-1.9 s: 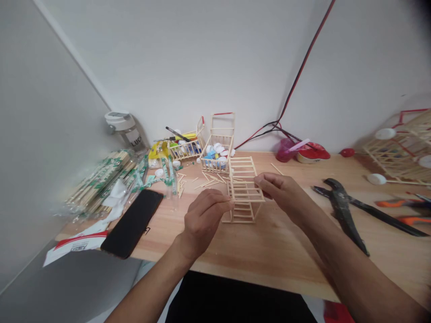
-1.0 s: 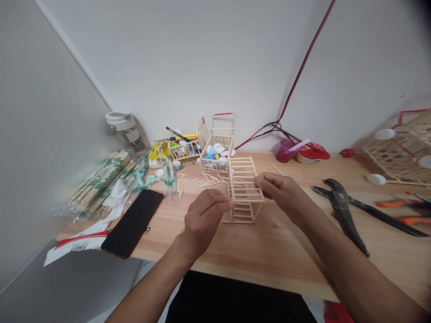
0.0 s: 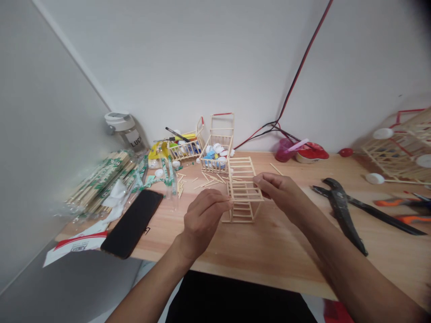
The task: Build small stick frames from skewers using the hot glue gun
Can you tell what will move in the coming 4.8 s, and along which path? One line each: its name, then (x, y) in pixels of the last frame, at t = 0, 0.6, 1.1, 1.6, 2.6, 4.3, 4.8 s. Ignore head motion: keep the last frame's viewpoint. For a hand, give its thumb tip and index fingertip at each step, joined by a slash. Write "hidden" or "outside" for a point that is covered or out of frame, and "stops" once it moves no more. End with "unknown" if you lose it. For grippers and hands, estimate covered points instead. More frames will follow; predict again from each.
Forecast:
left hand: (227, 205)/(236, 208) (227, 206)/(235, 207) (228, 205)/(236, 207) (227, 206)/(235, 207) (223, 211)/(221, 203) unknown
right hand: (253, 178)/(263, 193) (253, 177)/(262, 192) (253, 177)/(262, 193) (253, 177)/(263, 192) (254, 176)/(265, 192) (255, 181)/(268, 197) (262, 184)/(268, 199)

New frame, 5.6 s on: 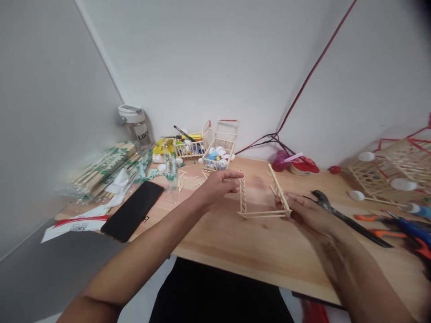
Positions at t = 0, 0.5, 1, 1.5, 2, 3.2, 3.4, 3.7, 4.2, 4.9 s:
three-sided wooden skewer frame: (264, 199) (267, 198) (256, 202) (251, 204) (250, 203) (250, 202) (249, 202) (249, 200) (249, 201) (252, 204)
left hand: (241, 183)/(245, 177) (235, 189)/(248, 186) (227, 192)/(234, 199) (222, 190)/(238, 194) (223, 194)/(236, 188) (229, 190)/(235, 185) (228, 190)/(235, 185) (228, 190)/(236, 184) (226, 191)/(234, 185) (217, 201)/(224, 189)
right hand: (282, 196)/(282, 208) (281, 201)/(280, 204) (269, 205)/(271, 214) (279, 192)/(273, 198) (267, 191)/(264, 187) (267, 195)/(265, 189) (266, 195)/(264, 189) (272, 191)/(265, 183) (272, 193)/(263, 192) (285, 190)/(277, 182)

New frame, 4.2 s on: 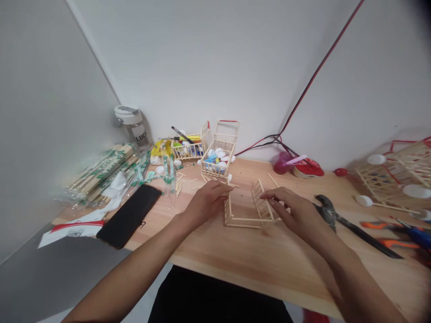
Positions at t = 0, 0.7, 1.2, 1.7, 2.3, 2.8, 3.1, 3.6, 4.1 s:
three-sided wooden skewer frame: (248, 208) (251, 212) (251, 211) (250, 215) (245, 213) (244, 210) (243, 214) stops
short wooden skewer piece: hidden (281, 200) (281, 200) (281, 200) (281, 200) (281, 200) (281, 200) (280, 201) (276, 219)
left hand: (224, 196)/(233, 190) (214, 208)/(222, 195) (222, 224)/(225, 212) (220, 213)/(225, 210) (219, 196)/(222, 198) (222, 192)/(225, 194) (223, 195)/(224, 197) (208, 193)/(223, 187) (248, 189)/(254, 183)
right hand: (272, 200)/(263, 198) (286, 196)/(279, 187) (278, 193)/(268, 183) (284, 205)/(274, 196) (282, 226)/(277, 225) (292, 211)/(285, 208) (307, 198)/(299, 198) (279, 197)/(284, 206) (275, 214)/(283, 222)

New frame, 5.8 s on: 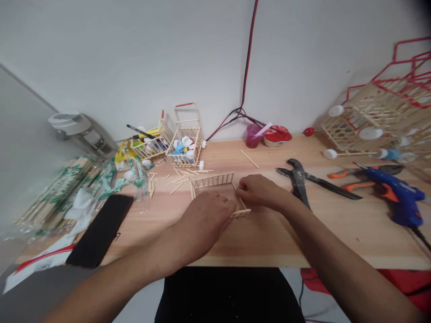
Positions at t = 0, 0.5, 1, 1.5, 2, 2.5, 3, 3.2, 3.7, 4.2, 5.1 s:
three-sided wooden skewer frame: (215, 190) (215, 191) (218, 201) (219, 203) (221, 203) (229, 207) stops
short wooden skewer piece: (239, 196) (239, 199) (237, 199) (237, 200) (236, 200) (237, 192) (234, 187) stops
left hand: (232, 216)/(230, 224) (235, 218)/(234, 223) (174, 169)/(180, 161) (181, 194)/(193, 178) (183, 196)/(195, 185) (181, 203)/(195, 194) (183, 210)/(200, 202) (185, 210)/(201, 202) (181, 183)/(186, 182) (174, 178)/(172, 196) (206, 166)/(210, 159)
right hand: (241, 192)/(244, 196) (240, 193)/(243, 198) (237, 193)/(245, 199) (258, 207)/(267, 213) (245, 221)/(253, 227) (255, 206)/(266, 216) (254, 196)/(266, 205) (254, 194)/(265, 202) (271, 200)/(274, 211) (279, 211)/(281, 230) (279, 210)/(281, 227)

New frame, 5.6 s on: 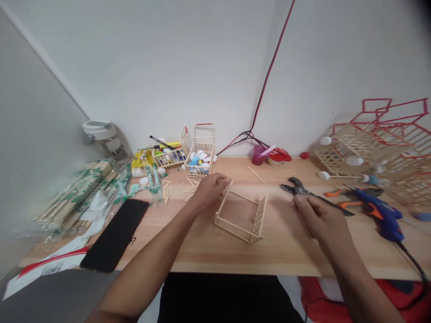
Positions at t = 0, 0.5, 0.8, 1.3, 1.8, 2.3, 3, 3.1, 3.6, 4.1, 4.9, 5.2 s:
short wooden skewer piece: (244, 197) (244, 197) (244, 197) (244, 195) (245, 196) (250, 190) (257, 181) (257, 185) (251, 188) (247, 190) (253, 176) (270, 171)
left hand: (229, 180)/(229, 186) (232, 182)/(223, 195) (233, 187)/(227, 194) (232, 194)/(232, 196) (230, 195)/(232, 195) (231, 194)/(233, 190) (236, 194)/(235, 190) (237, 192)/(234, 189) (232, 192)/(232, 178) (232, 190)/(236, 179) (228, 187)/(228, 170) (233, 188)/(237, 188)
right hand: (296, 199)/(292, 208) (247, 191)/(250, 191) (245, 196)/(244, 194) (247, 195)/(243, 194) (247, 195)/(245, 195) (249, 189)/(247, 192) (258, 183)/(261, 186) (259, 186)/(262, 189) (253, 190)/(254, 193) (249, 192)/(250, 195) (254, 180)/(256, 183) (269, 169)/(271, 174)

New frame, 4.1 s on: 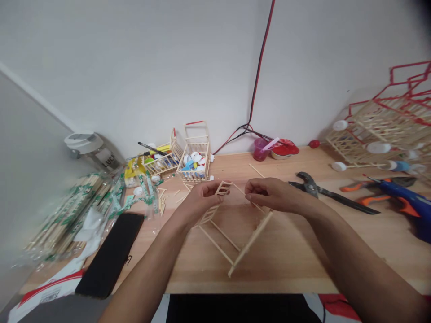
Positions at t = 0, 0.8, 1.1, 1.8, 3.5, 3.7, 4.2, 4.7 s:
three-sided wooden skewer frame: (233, 232) (233, 225) (240, 217) (241, 221) stops
short wooden skewer piece: (248, 196) (254, 178) (273, 172) (262, 182) (233, 174) (232, 174) (217, 168) (219, 167)
blue hot glue gun: (414, 203) (414, 203) (414, 203) (414, 203) outside (408, 151) (293, 153) (281, 162)
left hand: (229, 200)/(234, 185) (225, 195)/(225, 174) (231, 194)/(237, 193) (265, 178)/(266, 184) (244, 169)/(242, 175) (240, 170)/(238, 175) (223, 167)/(226, 170) (222, 168)/(224, 169)
right hand: (250, 199)/(252, 201) (256, 183)/(258, 186) (271, 170)/(274, 174) (259, 183)/(260, 189) (389, 175)/(356, 158) (365, 166)/(346, 157) (278, 170)/(273, 172) (273, 179)/(269, 187)

